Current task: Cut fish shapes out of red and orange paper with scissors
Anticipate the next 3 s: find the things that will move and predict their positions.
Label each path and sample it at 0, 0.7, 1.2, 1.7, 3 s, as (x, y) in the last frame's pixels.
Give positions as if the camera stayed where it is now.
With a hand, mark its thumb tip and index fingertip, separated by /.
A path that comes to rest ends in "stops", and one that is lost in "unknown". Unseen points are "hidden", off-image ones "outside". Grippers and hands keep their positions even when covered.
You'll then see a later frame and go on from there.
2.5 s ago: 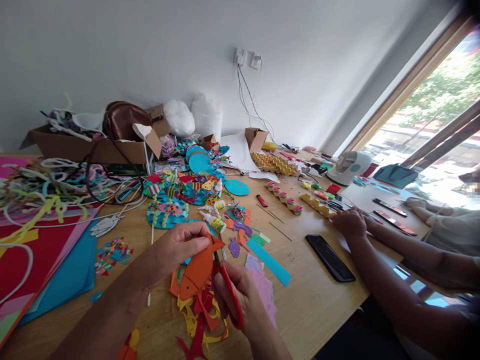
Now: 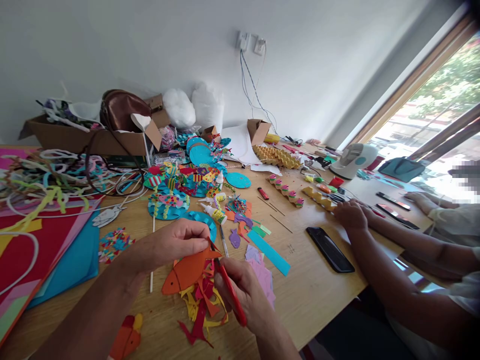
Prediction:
red-handled scissors: (227, 281) (230, 281) (236, 290) (250, 240) (229, 210)
orange paper fish: (187, 271) (181, 270) (178, 258) (185, 253) (175, 198)
left hand: (210, 244)/(201, 252) (204, 245)/(193, 254) (200, 236)/(198, 242) (200, 240)/(212, 222) (194, 204)/(193, 208)
right hand: (210, 272)/(225, 295) (219, 275)/(225, 301) (234, 288)/(227, 314) (224, 249)/(229, 247) (203, 207)/(209, 212)

